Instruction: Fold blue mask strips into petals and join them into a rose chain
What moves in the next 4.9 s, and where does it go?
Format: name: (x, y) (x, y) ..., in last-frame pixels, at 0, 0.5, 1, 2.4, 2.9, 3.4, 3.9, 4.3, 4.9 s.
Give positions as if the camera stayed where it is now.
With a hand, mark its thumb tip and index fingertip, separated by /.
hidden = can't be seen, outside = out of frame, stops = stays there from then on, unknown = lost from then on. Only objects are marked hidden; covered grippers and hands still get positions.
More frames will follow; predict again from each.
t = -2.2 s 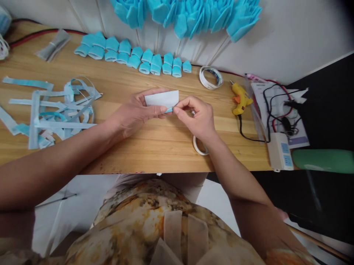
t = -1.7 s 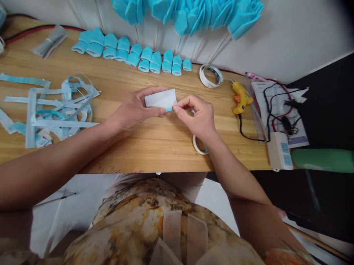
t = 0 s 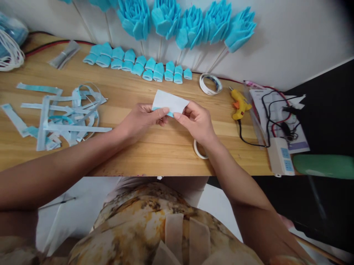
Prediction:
blue and white mask fabric piece: (170, 103) (168, 104) (165, 101) (166, 102) (166, 104) (170, 102) (172, 110) (172, 115) (172, 120)
left hand: (172, 109)/(167, 118) (171, 109)/(166, 116) (170, 107)/(164, 112) (168, 114)/(160, 123) (167, 113)/(162, 123) (169, 104)/(161, 117) unknown
right hand: (172, 114)/(171, 107) (181, 107)/(175, 93) (174, 114)/(165, 113) (173, 111)/(175, 112) (172, 112)/(174, 108) (171, 113)/(169, 110) (168, 118)/(168, 110) (173, 110)/(168, 103) (179, 110)/(174, 111)

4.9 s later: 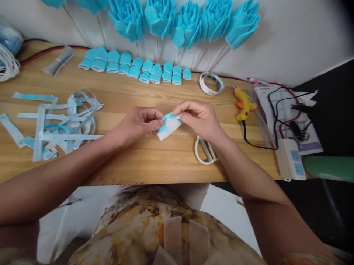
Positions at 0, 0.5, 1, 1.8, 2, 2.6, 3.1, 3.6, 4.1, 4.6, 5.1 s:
blue and white mask fabric piece: (169, 125) (169, 125) (168, 131) (169, 130) (170, 131) (162, 102) (164, 102) (163, 100) (165, 104) (166, 105) (166, 107)
left hand: (168, 123)/(164, 126) (169, 126)/(164, 128) (171, 126)/(165, 130) (171, 125)/(163, 133) (172, 126)/(161, 135) (162, 99)/(164, 109) (165, 104)/(164, 112) (164, 108)/(165, 114) (165, 111)/(166, 117) (168, 110)/(164, 120) (169, 115)/(163, 123)
right hand: (177, 115)/(172, 116) (171, 114)/(169, 107) (171, 117)/(166, 109) (169, 114)/(173, 121) (168, 116)/(173, 121) (166, 126)/(157, 112) (163, 121)/(164, 119) (170, 112)/(171, 113) (170, 111)/(171, 102) (167, 117)/(166, 110) (168, 116)/(167, 113)

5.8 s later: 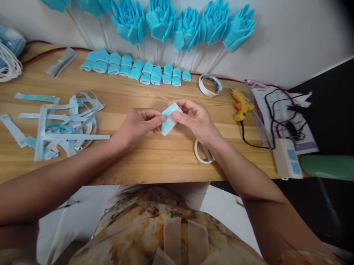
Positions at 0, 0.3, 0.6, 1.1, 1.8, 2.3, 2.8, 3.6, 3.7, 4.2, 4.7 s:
blue and white mask fabric piece: (170, 118) (171, 122) (170, 124) (167, 124) (165, 123) (170, 119) (171, 117) (166, 111) (166, 111) (167, 112) (169, 117)
right hand: (169, 115)/(169, 110) (168, 116)/(173, 115) (169, 116)/(171, 115) (174, 119)/(169, 120) (164, 119)/(171, 124) (164, 120)/(173, 124) (166, 117)/(177, 123) (172, 116)/(172, 118) (172, 116)/(172, 118) (172, 116)/(172, 118) (168, 119)/(165, 104)

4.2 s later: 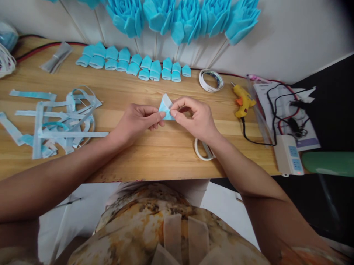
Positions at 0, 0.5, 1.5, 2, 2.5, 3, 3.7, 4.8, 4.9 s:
blue and white mask fabric piece: (166, 108) (169, 114) (169, 110) (164, 104) (164, 104) (165, 107) (165, 108) (169, 120) (169, 120)
left hand: (167, 114)/(162, 124) (167, 117)/(162, 126) (172, 118)/(162, 123) (166, 108)/(158, 115) (168, 111)/(159, 119) (168, 113)/(160, 122) (168, 115)/(159, 122) (171, 125)/(159, 129) (172, 126)/(160, 129)
right hand: (171, 112)/(171, 115) (168, 116)/(164, 101) (167, 114)/(166, 89) (172, 112)/(167, 101) (168, 113)/(170, 114) (168, 112)/(167, 105) (168, 115)/(165, 95) (164, 117)/(166, 116) (165, 115)/(166, 116)

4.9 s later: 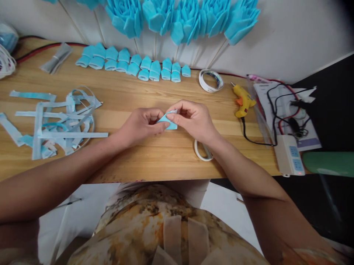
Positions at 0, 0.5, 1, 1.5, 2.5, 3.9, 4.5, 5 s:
blue and white mask fabric piece: (169, 121) (167, 118) (167, 116) (169, 119) (168, 119) (167, 114) stops
left hand: (172, 126)/(160, 129) (172, 121)/(162, 125) (171, 117)/(162, 122) (172, 123)/(160, 128) (175, 120)/(164, 125) (171, 116)/(161, 123) (169, 116)/(161, 122) (172, 115)/(160, 124)
right hand: (164, 115)/(166, 116) (170, 115)/(162, 118) (173, 112)/(160, 108) (164, 118)/(165, 115) (174, 113)/(161, 116) (168, 111)/(172, 115) (168, 112)/(174, 114) (168, 112)/(171, 101)

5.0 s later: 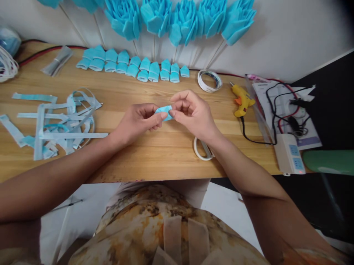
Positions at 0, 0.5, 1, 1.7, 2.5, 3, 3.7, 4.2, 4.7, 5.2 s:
right hand: (167, 112)/(169, 102) (168, 114)/(166, 103) (167, 115)/(164, 104) (167, 114)/(171, 115) (167, 113)/(171, 116) (166, 116)/(171, 116) (170, 104)/(169, 109) (166, 114)/(170, 117) (197, 101)/(197, 101) (197, 116)/(193, 118)

